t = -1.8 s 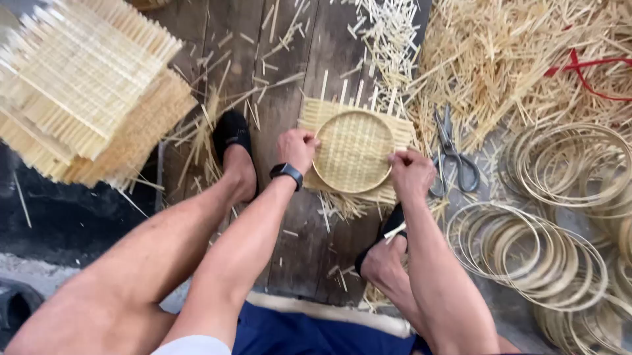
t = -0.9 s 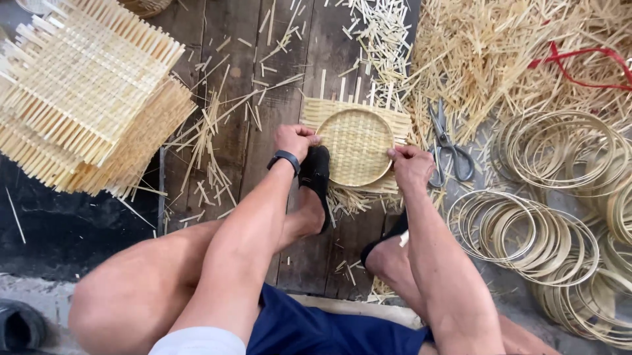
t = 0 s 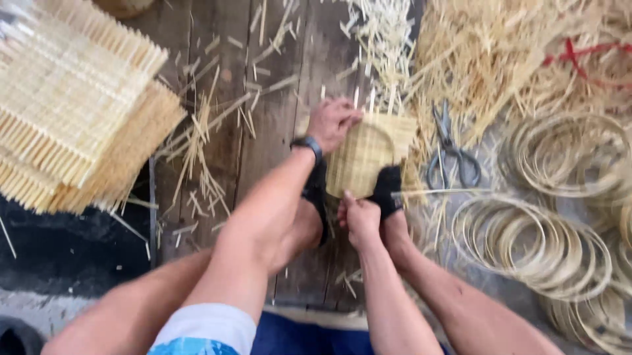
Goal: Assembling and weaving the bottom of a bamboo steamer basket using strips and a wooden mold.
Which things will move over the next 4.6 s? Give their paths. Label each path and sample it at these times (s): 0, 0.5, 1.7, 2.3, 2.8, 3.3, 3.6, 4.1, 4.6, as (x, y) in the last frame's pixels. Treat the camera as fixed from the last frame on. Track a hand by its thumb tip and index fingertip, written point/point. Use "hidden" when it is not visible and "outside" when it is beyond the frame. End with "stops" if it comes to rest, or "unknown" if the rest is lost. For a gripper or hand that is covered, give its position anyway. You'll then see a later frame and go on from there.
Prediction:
square woven bamboo mat: (359, 158) (359, 151) (358, 134) (365, 133) (386, 123) (392, 132) (386, 139) (383, 143) hidden
thin bamboo hoop: (358, 159) (357, 153) (355, 137) hidden hidden hidden hidden (370, 152) (375, 144)
round wooden mold: hidden hidden hidden (355, 132) (372, 128) (378, 142) (372, 145) (372, 155) (376, 143)
large metal scissors: (447, 149) (447, 149) (447, 149) (447, 149) (456, 160) (426, 136) (433, 141) (423, 140) (422, 139)
left hand: (360, 117)/(363, 113) (358, 109)/(358, 110) (355, 102)/(349, 92) (356, 184)/(363, 160) (389, 151)/(386, 103) (391, 162)/(380, 116) (377, 174)/(388, 125) (357, 182)/(394, 146) (381, 166)/(375, 118)
right hand: (344, 192)/(342, 204) (337, 188)/(337, 193) (439, 103)/(429, 103) (440, 175)/(456, 165) (435, 176)/(444, 171) (417, 153)/(439, 145) (430, 157)/(446, 151) (419, 153)/(439, 145) (425, 155)/(436, 148)

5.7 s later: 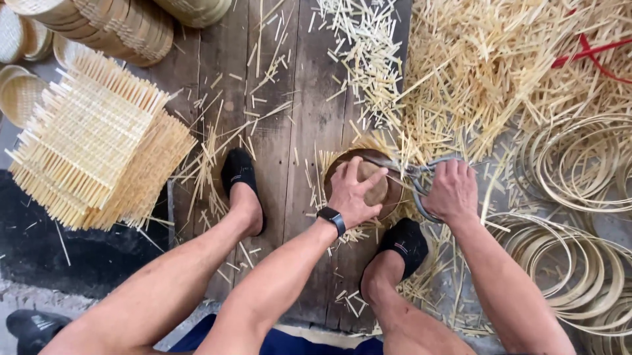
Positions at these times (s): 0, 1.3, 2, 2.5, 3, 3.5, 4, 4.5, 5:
square woven bamboo mat: hidden hidden hidden hidden hidden hidden (357, 177) (357, 183) (347, 152)
thin bamboo hoop: (363, 185) (360, 185) (361, 191) (366, 196) (364, 197) (365, 192) (361, 183) (356, 184) (346, 152)
round wooden mold: (363, 184) (361, 185) (362, 193) (365, 200) (365, 199) (366, 192) (368, 192) (385, 206) (415, 219)
large metal scissors: (410, 171) (410, 169) (459, 164) (464, 168) stops
left hand: (378, 210)/(384, 173) (372, 211)/(386, 177) (373, 177)/(366, 148) (385, 158)/(379, 156) (336, 183)/(331, 178) (347, 214)/(349, 203) (337, 191)/(334, 184) (333, 166)/(342, 154) (319, 160)/(320, 155)
right hand: (419, 185)/(444, 173) (419, 180)/(443, 171) (447, 186)/(476, 182) (397, 189)/(401, 192) (395, 206)/(395, 209) (392, 210)/(387, 209) (390, 202)/(418, 180) (399, 214)/(407, 185) (448, 229)/(445, 199)

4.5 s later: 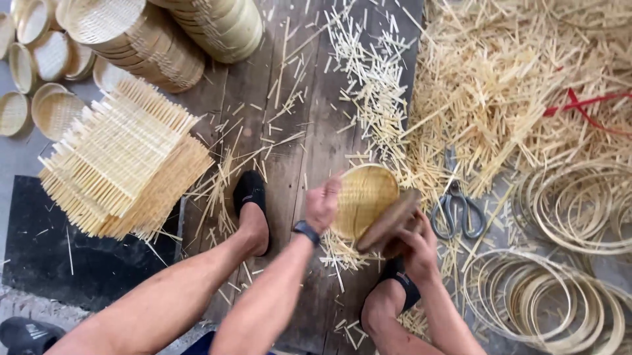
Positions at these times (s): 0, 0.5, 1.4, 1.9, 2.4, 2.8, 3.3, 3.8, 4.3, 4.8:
square woven bamboo mat: (363, 200) (349, 174) outside stops
thin bamboo hoop: (363, 200) (350, 173) outside stops
round wooden mold: (390, 223) (417, 237) (355, 211) (354, 207) (353, 201) (336, 230) hidden hidden hidden hidden
square woven bamboo mat: (122, 146) (122, 146) (122, 146) (123, 152) (104, 141) (296, 168) (351, 193) (362, 189) (371, 196) (378, 213)
left hand: (343, 183)/(350, 173) (327, 178)/(328, 174) (229, 145)/(205, 114) (151, 164)/(136, 145) (91, 140)/(91, 142) (299, 218)/(308, 205) (326, 196)/(321, 189) (335, 201)/(309, 183) (361, 231)/(361, 229) (373, 238)/(371, 244)
right hand: (402, 232)/(410, 206) (448, 251)/(446, 222) (386, 227)/(383, 228) (385, 226)/(381, 229) (389, 224)/(384, 232) (423, 205)/(395, 206) (398, 210)/(400, 203) (405, 202)/(411, 195) (454, 203)/(461, 199) (601, 270)/(600, 271)

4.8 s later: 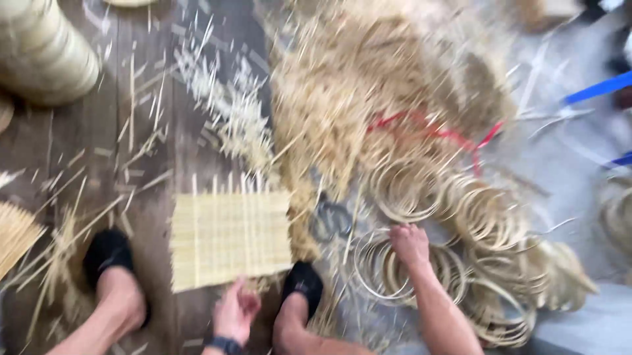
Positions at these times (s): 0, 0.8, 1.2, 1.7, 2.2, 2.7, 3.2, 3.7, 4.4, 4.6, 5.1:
square woven bamboo mat: (231, 238) (231, 238) (231, 238) (231, 238) (231, 238) (231, 238) (231, 238) (231, 238) (231, 238) (231, 238) (223, 213)
thin bamboo hoop: (385, 264) (330, 319) (301, 342) (248, 244) (250, 236) (230, 221) (232, 223) (233, 226) (235, 228) (234, 234) (239, 214)
left hand: (242, 279)/(242, 286) (298, 260)/(305, 276) (246, 222)/(259, 276) (182, 203)/(201, 209) (189, 191)/(186, 213) (166, 203)/(176, 198) (190, 223)/(186, 221) (191, 230)/(187, 228) (192, 229)/(191, 222) (194, 228)/(188, 225) (224, 180)/(224, 178)
right hand: (394, 231)/(394, 232) (308, 278)/(305, 267) (263, 282)/(269, 287) (309, 179)/(289, 186) (292, 183)/(294, 207) (266, 202)/(271, 197) (268, 209)/(273, 206) (268, 215)/(275, 212) (272, 219)/(278, 215) (268, 219)/(275, 216) (237, 254)/(240, 263)

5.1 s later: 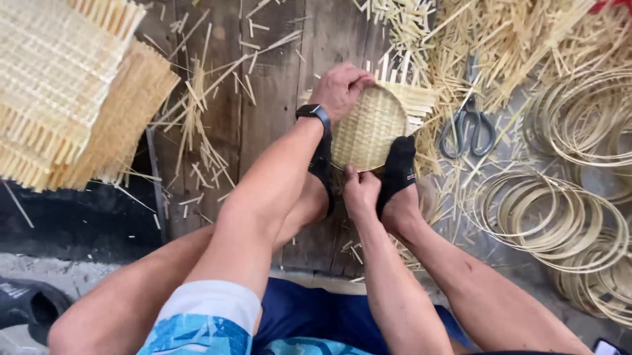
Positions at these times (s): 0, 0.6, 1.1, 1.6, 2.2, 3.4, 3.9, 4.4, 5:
round wooden mold: hidden hidden hidden hidden (361, 126) (362, 144) (362, 148) stops
large metal scissors: (468, 110) (468, 110) (468, 110) (468, 110) (453, 126) (412, 140) (414, 143) (424, 144) (406, 138)
square woven bamboo mat: (368, 125) (363, 137) (354, 137) (399, 116) (378, 123) (374, 140) (375, 144) stops
thin bamboo hoop: (367, 126) (358, 139) (353, 143) (388, 113) hidden hidden hidden (361, 149) (364, 151)
left hand: (368, 81)/(368, 78) (361, 92)/(366, 86) (352, 94)/(355, 95) (386, 123)/(391, 84) (390, 131)/(357, 90) (379, 165)/(383, 121) (377, 169)/(389, 128) (387, 167)/(356, 118) (385, 170)/(376, 121)
right hand: (350, 167)/(350, 176) (360, 170)/(360, 180) (371, 98)/(371, 101) (569, 136)/(572, 134) (436, 161)/(464, 142) (423, 154)/(438, 148) (430, 153)/(440, 148) (432, 154)/(447, 147) (415, 150)/(436, 143)

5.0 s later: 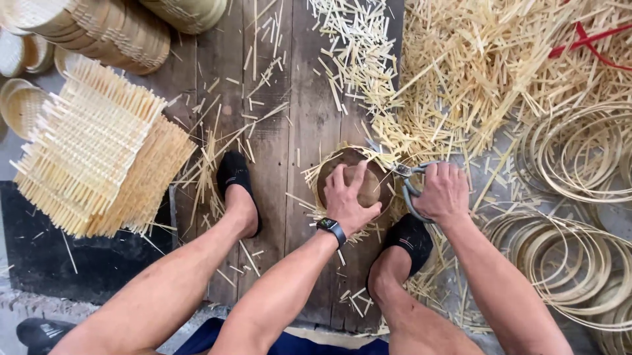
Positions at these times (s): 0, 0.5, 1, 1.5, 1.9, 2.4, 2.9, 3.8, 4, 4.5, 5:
round wooden mold: (355, 185) (352, 180) (352, 178) (354, 177) (354, 175) (356, 180) (356, 183) (364, 184) (362, 189) (358, 184) (371, 188)
large metal scissors: (403, 172) (407, 168) (415, 168) (420, 170) (421, 168) (431, 170) (437, 157) (449, 161) stops
square woven bamboo mat: (354, 183) hidden hidden hidden hidden hidden hidden hidden hidden hidden (364, 169)
thin bamboo hoop: (355, 185) (352, 180) (352, 178) (354, 178) (354, 176) (356, 180) (356, 183) (364, 184) (362, 190) (358, 185) (367, 179)
left hand: (378, 204)/(363, 158) (362, 214)/(378, 170) (362, 209)/(368, 165) (374, 199)/(358, 153) (376, 199)/(354, 151) (363, 203)/(367, 156) (359, 211)/(380, 164) (330, 150)/(329, 157) (330, 177)/(326, 173) (340, 204)/(342, 202) (339, 197)/(338, 184)
right hand: (413, 183)/(437, 176) (422, 183)/(441, 173) (435, 178)/(450, 175) (431, 183)/(454, 180) (440, 178)/(453, 176) (440, 185)/(457, 184) (442, 181)/(463, 176) (398, 193)/(400, 195) (395, 197)/(394, 198) (385, 205)/(380, 206) (383, 198)/(404, 170)

